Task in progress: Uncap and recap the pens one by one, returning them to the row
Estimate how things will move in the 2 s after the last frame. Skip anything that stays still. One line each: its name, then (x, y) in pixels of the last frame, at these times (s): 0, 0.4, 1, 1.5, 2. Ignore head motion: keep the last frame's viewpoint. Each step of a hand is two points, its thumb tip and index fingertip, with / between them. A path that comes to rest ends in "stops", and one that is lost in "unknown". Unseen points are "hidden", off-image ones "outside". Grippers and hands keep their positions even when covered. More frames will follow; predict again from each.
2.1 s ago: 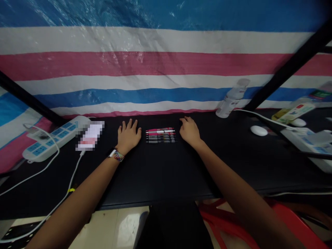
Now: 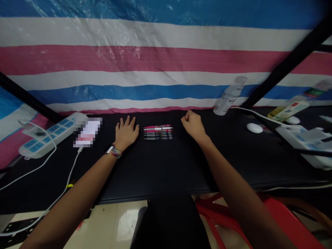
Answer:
grey and black pen: (158, 139) (158, 139) (156, 142) (156, 131) (157, 124)
left hand: (138, 125)/(135, 117) (138, 125)/(135, 118) (138, 126)/(135, 118) (151, 129)/(154, 127) (148, 125)/(150, 124)
right hand: (183, 118)/(184, 119) (169, 129)/(166, 126) (158, 142)/(156, 142) (159, 133)/(156, 134) (165, 125)/(162, 124)

